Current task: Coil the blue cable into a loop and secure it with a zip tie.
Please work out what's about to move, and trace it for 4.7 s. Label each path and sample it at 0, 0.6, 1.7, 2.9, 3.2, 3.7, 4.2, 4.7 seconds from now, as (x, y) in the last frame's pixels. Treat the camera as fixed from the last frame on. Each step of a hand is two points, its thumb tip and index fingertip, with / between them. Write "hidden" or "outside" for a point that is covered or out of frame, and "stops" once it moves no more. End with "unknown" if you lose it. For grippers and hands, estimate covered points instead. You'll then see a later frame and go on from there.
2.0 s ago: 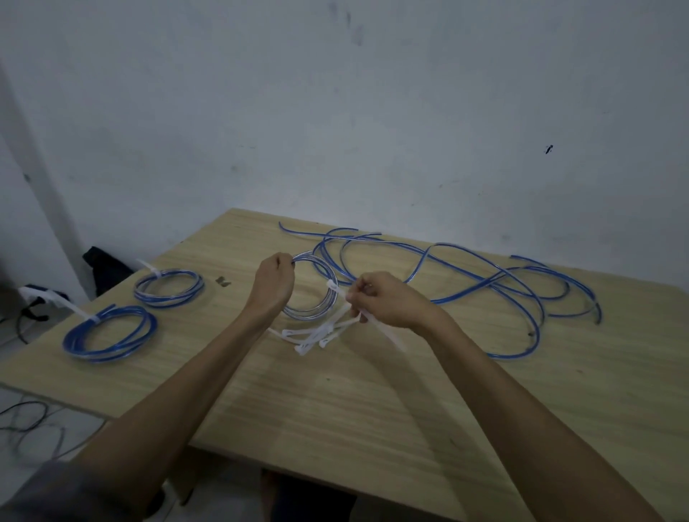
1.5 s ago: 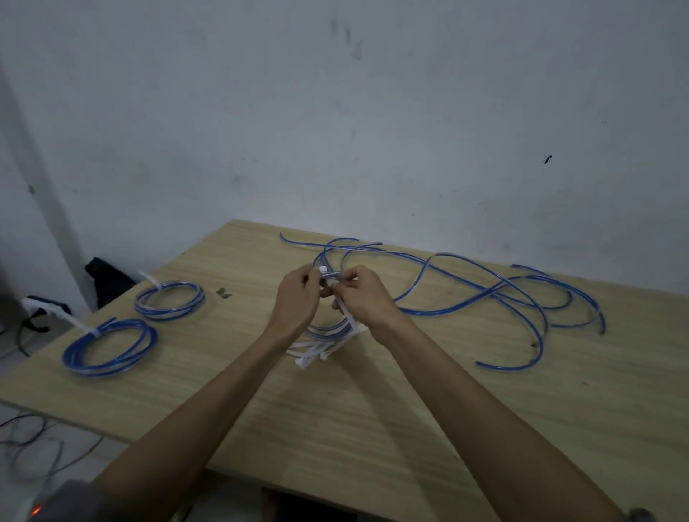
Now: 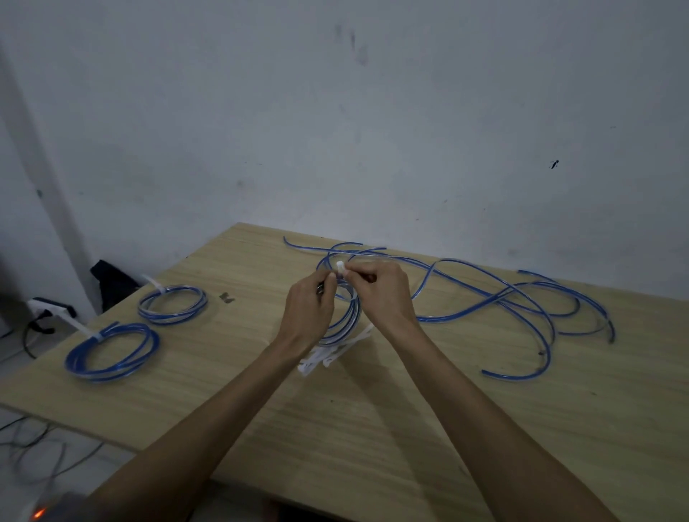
blue cable: (338, 311) (339, 313) (353, 313) (352, 317) (351, 318) (353, 317) (346, 322) (328, 309)
white zip tie: (342, 273) (345, 277) (358, 274) (354, 252) (355, 250) (352, 245) (356, 248) (328, 247)
left hand: (329, 272)/(339, 284) (333, 276)/(340, 286) (344, 272)/(347, 290) (338, 260)/(355, 286) (341, 262)/(356, 287) (345, 259)/(360, 267) (350, 269)/(360, 275) (320, 260)/(331, 269)
right hand: (342, 263)/(341, 263) (342, 267)/(340, 271) (360, 248)/(356, 257) (365, 235)/(353, 253) (353, 247)/(348, 265) (347, 246)/(345, 256) (356, 244)/(348, 254) (334, 274)/(330, 257)

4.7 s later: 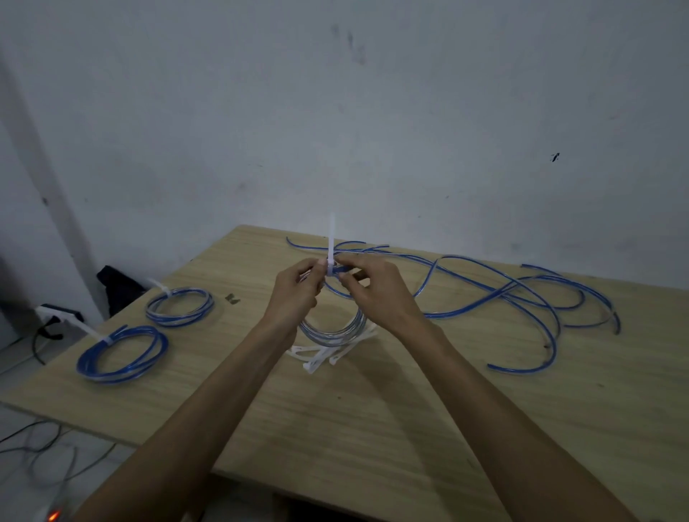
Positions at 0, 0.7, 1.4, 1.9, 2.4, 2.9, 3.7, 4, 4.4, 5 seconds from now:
blue cable: (334, 307) (324, 309) (290, 318) (254, 314) (223, 263) (222, 273) stops
white zip tie: (332, 245) (319, 241) (287, 251) (253, 251) (198, 221) (196, 249) (201, 257) stops
blue cable: (455, 256) (455, 256) (455, 256) (455, 256) (455, 256) (455, 256) (455, 256) (455, 256) (457, 234) (445, 183)
left hand: (324, 259)/(335, 268) (308, 258)/(329, 264) (281, 271)/(294, 274) (249, 266)/(260, 279) (206, 232)/(208, 244) (209, 255)/(204, 269) (314, 274)/(307, 274) (364, 285)/(361, 283) (411, 282)/(406, 266) (350, 223)/(349, 238)
right hand: (338, 272)/(334, 256) (323, 263)/(320, 256) (287, 260)/(285, 266) (253, 257)/(250, 264) (241, 256)/(248, 252) (244, 263)/(244, 272) (334, 271)/(332, 276) (427, 289)/(404, 273) (429, 261)/(423, 253) (488, 166)/(508, 165)

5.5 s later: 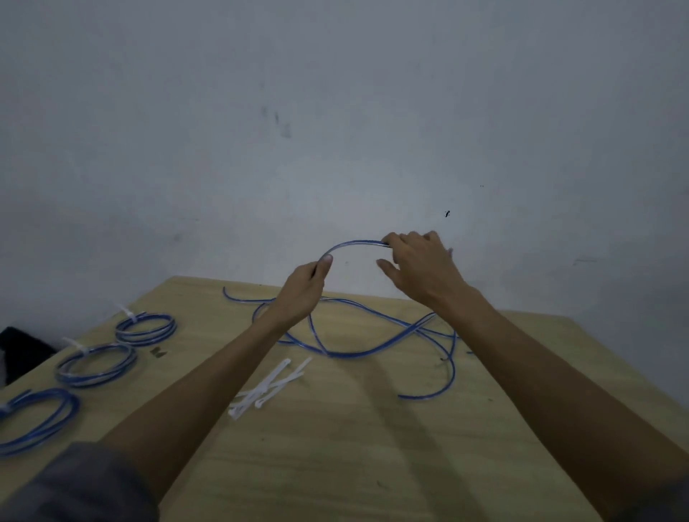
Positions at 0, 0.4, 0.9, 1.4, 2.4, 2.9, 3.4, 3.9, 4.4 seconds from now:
blue cable: (371, 242) (358, 289) (361, 358) (362, 374) (332, 377) (324, 356) (319, 315) (318, 307) (330, 333)
left hand: (331, 255)/(315, 281) (311, 288)/(308, 299) (309, 338)/(312, 353) (316, 371)/(319, 399) (333, 387)/(338, 383) (321, 350)/(336, 350) (308, 288)/(333, 300) (304, 283)/(325, 284) (316, 317)/(338, 320)
right hand: (380, 257)/(387, 241) (375, 312)/(375, 324) (345, 407)/(355, 395) (363, 387)/(364, 373) (344, 363)/(347, 360) (349, 341)/(351, 341) (336, 289)/(345, 288) (356, 285)/(347, 286) (336, 316)/(350, 328)

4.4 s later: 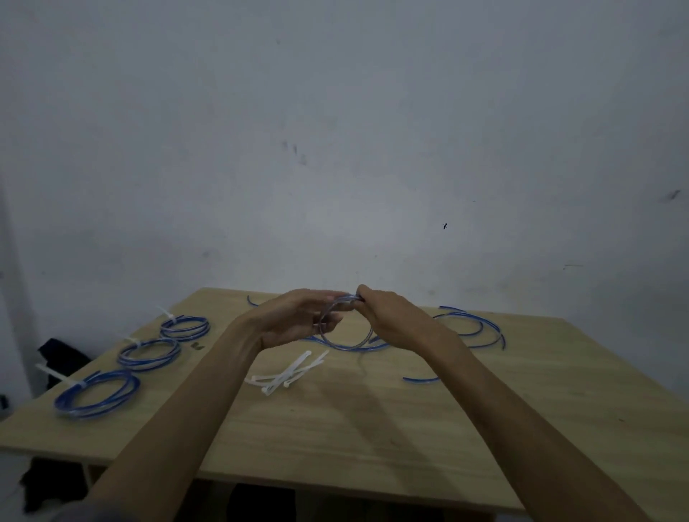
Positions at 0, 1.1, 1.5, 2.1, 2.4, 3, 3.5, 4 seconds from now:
blue cable: (347, 322) (336, 265) (328, 248) (308, 286) (333, 308) (337, 281) (339, 298) (340, 290)
left hand: (338, 298)/(355, 303) (313, 246)/(314, 256) (304, 221)/(326, 220) (324, 280)/(319, 290) (336, 296)/(337, 318) (319, 249)/(322, 265) (336, 258)/(341, 289) (331, 257)/(315, 274)
right hand: (354, 299)/(365, 310) (374, 253)/(364, 259) (354, 305)/(350, 289) (336, 307)/(342, 311) (350, 287)/(349, 293) (346, 270)/(343, 260) (358, 277)/(339, 263) (367, 255)/(364, 268)

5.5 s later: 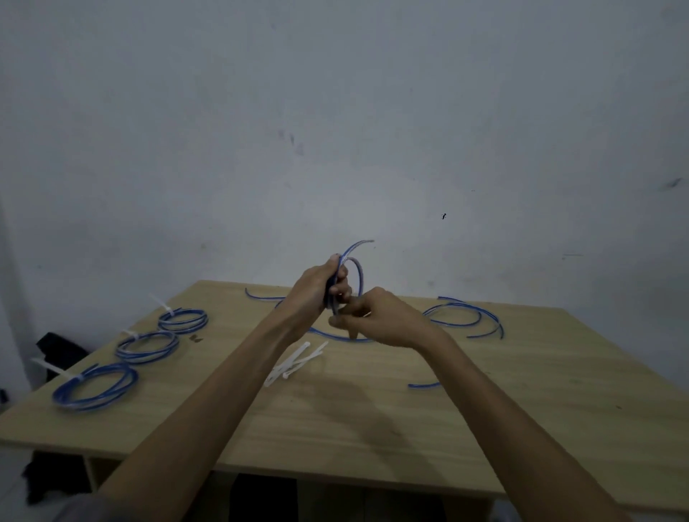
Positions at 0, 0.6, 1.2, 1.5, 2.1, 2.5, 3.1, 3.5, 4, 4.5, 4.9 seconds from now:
blue cable: (346, 282) (339, 314) (317, 312) (306, 344) (280, 384) (272, 380) (273, 378) (285, 366) (294, 368) stops
white zip tie: hidden hidden hidden hidden hidden hidden (294, 356) (290, 361) (297, 359) (294, 360) (285, 344)
left hand: (336, 254)/(342, 281) (335, 284)/(331, 301) (308, 278)/(295, 297) (296, 313)/(289, 331) (274, 350)/(271, 377) (262, 347)/(256, 378) (260, 343)/(259, 375) (275, 338)/(275, 365) (277, 337)/(289, 359) (284, 338)/(290, 364) (281, 339)/(295, 346)
right hand: (333, 313)/(347, 335) (363, 268)/(375, 273) (342, 293)/(335, 308) (328, 328)/(316, 342) (296, 360)/(288, 366) (308, 363)/(299, 355) (316, 340)/(320, 348) (307, 353)/(298, 351) (296, 358)/(298, 355) (296, 358)/(303, 353) (316, 372)/(293, 355)

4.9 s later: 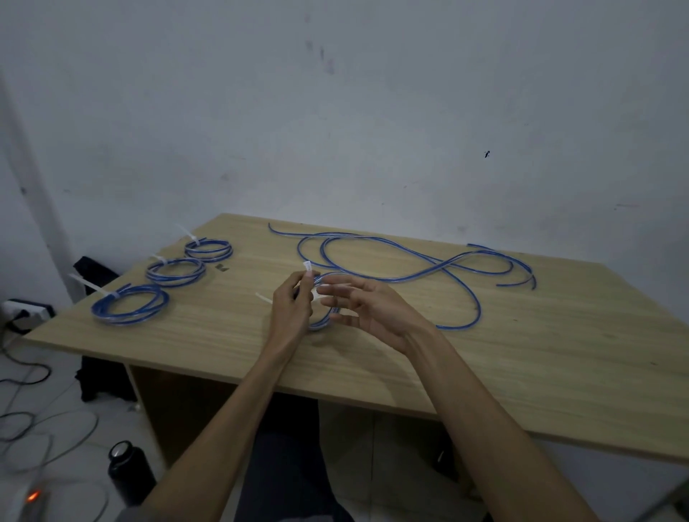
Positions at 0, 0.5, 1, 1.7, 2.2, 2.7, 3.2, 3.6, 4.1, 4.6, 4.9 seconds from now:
blue cable: (319, 302) (327, 304) (325, 304) (330, 301) (336, 305) (334, 304) (335, 308) (333, 317) (341, 318) (346, 330) (348, 329)
white zip tie: (312, 277) (332, 277) (324, 278) (330, 278) (348, 286) (337, 287) (342, 286) (349, 281) stops
left hand: (309, 271)/(322, 279) (316, 275)/(330, 275) (321, 275)/(332, 283) (328, 282)/(335, 281) (337, 289)/(345, 294) (332, 285)/(340, 289) (337, 287)/(344, 295) (326, 281)/(340, 283) (340, 273)/(351, 282) (351, 289)/(357, 299) (350, 285)/(360, 298)
right hand: (345, 305)/(321, 287) (342, 271)/(337, 274) (331, 281)/(324, 272) (334, 272)/(331, 268) (346, 253)/(339, 261) (337, 275)/(336, 276) (347, 264)/(343, 273) (360, 256)/(357, 265) (347, 258)/(346, 266) (358, 250)/(354, 262) (352, 268)/(347, 284)

